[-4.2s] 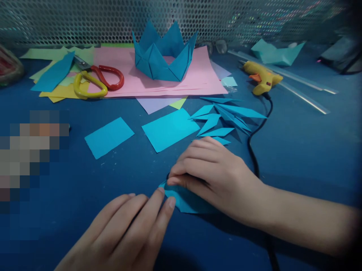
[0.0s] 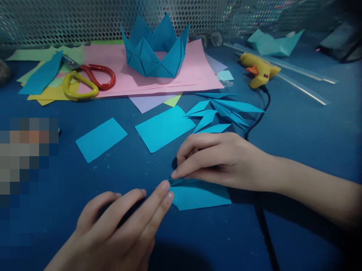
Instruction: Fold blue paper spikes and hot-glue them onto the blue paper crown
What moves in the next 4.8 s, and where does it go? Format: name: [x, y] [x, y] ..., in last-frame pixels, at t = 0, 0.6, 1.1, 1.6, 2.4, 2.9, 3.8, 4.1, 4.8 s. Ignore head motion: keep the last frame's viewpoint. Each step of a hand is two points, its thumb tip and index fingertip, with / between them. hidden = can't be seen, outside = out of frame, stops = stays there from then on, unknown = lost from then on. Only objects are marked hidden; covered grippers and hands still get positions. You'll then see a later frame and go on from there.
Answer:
blue paper piece folded into a spike: [195, 190] [195, 188] [191, 190] [194, 190] [188, 174] [187, 172] [181, 170] stops
right hand: [184, 172]/[173, 179] [194, 172]/[181, 178] [187, 198]/[178, 183] [199, 169]/[222, 179] [176, 227]/[173, 201] [175, 211]/[173, 198] [174, 182]/[185, 192] [174, 179]/[179, 189] [174, 178]/[181, 189]

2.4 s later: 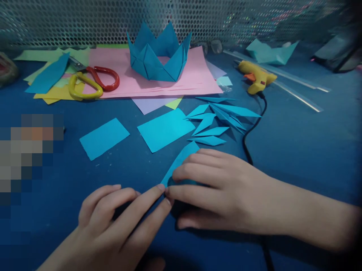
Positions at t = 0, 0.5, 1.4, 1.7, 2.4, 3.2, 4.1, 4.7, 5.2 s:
blue paper piece folded into a spike: [187, 172] [186, 170] [181, 167] [181, 168] [181, 169] [182, 167] [185, 166] [189, 165] [186, 164]
left hand: [162, 239]/[168, 206] [168, 244]/[170, 206] [164, 237]/[163, 203] [162, 242]/[162, 204] [160, 236]/[159, 194] [159, 245]/[164, 199] [162, 239]/[173, 195] [165, 242]/[170, 195] [168, 242]/[170, 196]
right hand: [174, 219]/[172, 196] [174, 205]/[172, 193] [174, 178]/[183, 188] [174, 176]/[178, 186] [174, 176]/[180, 186] [172, 175]/[182, 184] [176, 179]/[196, 181] [203, 170]/[210, 178] [181, 184]/[159, 172]

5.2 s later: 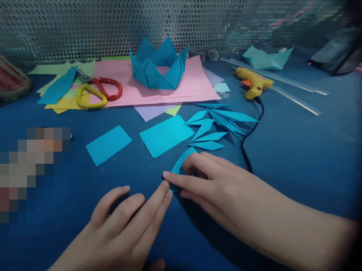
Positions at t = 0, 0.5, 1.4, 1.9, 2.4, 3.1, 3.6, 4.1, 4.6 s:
blue paper piece folded into a spike: [184, 169] [186, 171] [166, 189] [167, 187] [167, 197] [167, 204] stops
left hand: [168, 242]/[170, 199] [167, 241]/[169, 200] [162, 244]/[173, 232] [159, 241]/[174, 232] [157, 240]/[180, 244] [173, 261]/[188, 255] [163, 254]/[173, 227] [161, 255]/[171, 219] [151, 245]/[170, 218]
right hand: [180, 188]/[160, 176] [181, 191]/[174, 154] [174, 190]/[155, 174] [176, 183]/[160, 159] [183, 183]/[160, 160] [185, 185]/[161, 172] [178, 190]/[161, 186] [177, 194]/[167, 191] [177, 194]/[166, 189]

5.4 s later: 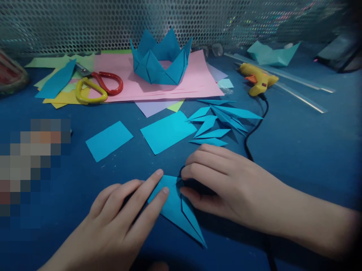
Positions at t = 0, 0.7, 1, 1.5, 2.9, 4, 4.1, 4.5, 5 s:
blue paper piece folded into a spike: [175, 203] [171, 182] [168, 181] [169, 177] [168, 174] stops
left hand: [157, 240]/[168, 193] [153, 239]/[158, 195] [153, 239]/[158, 184] [149, 227]/[166, 204] [157, 228]/[170, 201] [157, 228]/[168, 200] [153, 228]/[164, 202] [149, 228]/[157, 214] [152, 223]/[166, 199]
right hand: [185, 180]/[187, 184] [182, 192]/[183, 183] [166, 213]/[172, 192] [186, 196]/[177, 199] [176, 187]/[171, 191] [183, 189]/[168, 196] [186, 189]/[169, 197] [186, 194]/[173, 200] [179, 201]/[179, 205]

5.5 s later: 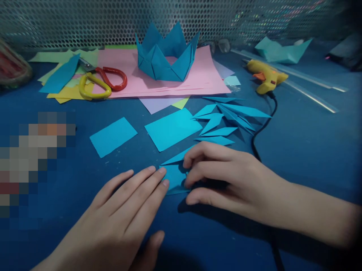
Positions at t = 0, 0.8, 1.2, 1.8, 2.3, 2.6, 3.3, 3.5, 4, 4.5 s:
left hand: [158, 221]/[171, 186] [159, 223]/[175, 187] [158, 223]/[177, 193] [158, 217]/[183, 200] [160, 222]/[175, 199] [157, 222]/[174, 194] [149, 223]/[176, 209] [153, 222]/[178, 205] [159, 220]/[175, 198] [149, 221]/[177, 203]
right hand: [184, 200]/[186, 192] [182, 184]/[189, 194] [185, 180]/[183, 184] [196, 191]/[175, 191] [192, 191]/[179, 188] [187, 193]/[180, 183] [182, 185]/[181, 193] [181, 183]/[181, 186] [182, 179]/[189, 183] [195, 190]/[183, 197]

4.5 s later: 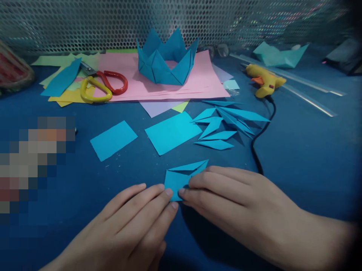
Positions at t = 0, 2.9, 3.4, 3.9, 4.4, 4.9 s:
right hand: [195, 197]/[183, 202] [183, 185]/[186, 199] [185, 188]/[197, 192] [190, 179]/[197, 193] [198, 182]/[199, 194] [203, 177]/[185, 171]

